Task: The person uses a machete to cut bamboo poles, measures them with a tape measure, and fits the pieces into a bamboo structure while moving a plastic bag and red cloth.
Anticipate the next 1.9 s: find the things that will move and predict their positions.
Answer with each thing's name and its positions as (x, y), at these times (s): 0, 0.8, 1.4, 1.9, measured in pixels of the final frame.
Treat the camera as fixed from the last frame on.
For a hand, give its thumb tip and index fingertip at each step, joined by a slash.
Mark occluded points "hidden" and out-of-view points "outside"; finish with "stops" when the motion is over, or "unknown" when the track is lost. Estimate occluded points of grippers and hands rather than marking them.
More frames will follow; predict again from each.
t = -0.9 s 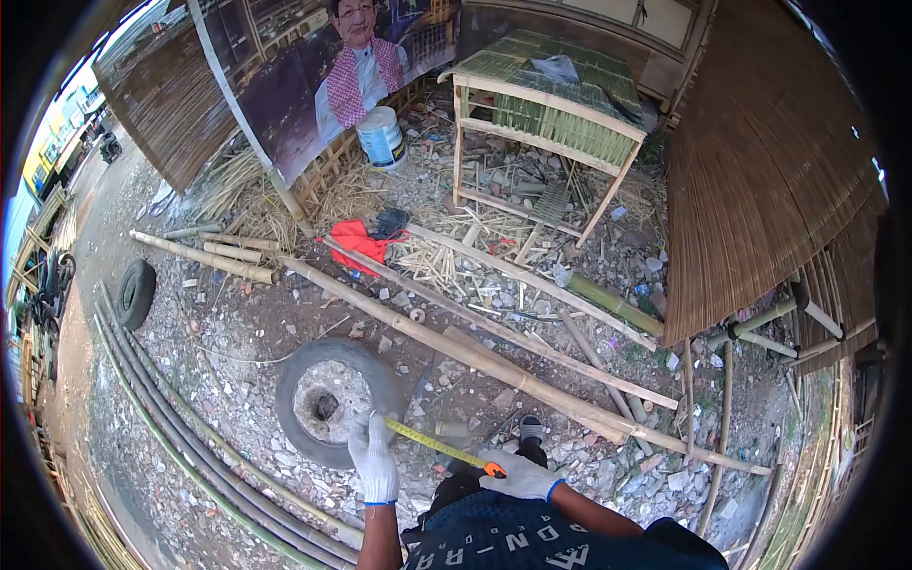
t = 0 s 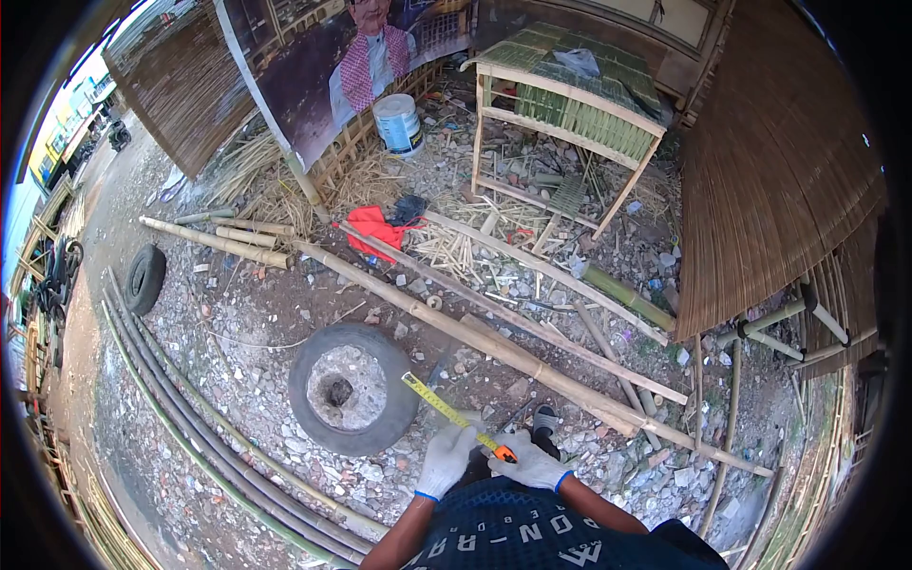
orange tape measure with yellow blade: (504, 455) (503, 464) (528, 447) (585, 401)
left hand: (469, 431)/(479, 431) (452, 423)/(462, 426) (505, 419)/(508, 419) (580, 384)/(569, 388)
right hand: (490, 465)/(492, 446) (488, 474)/(492, 457) (512, 454)/(512, 443) (577, 407)/(574, 394)

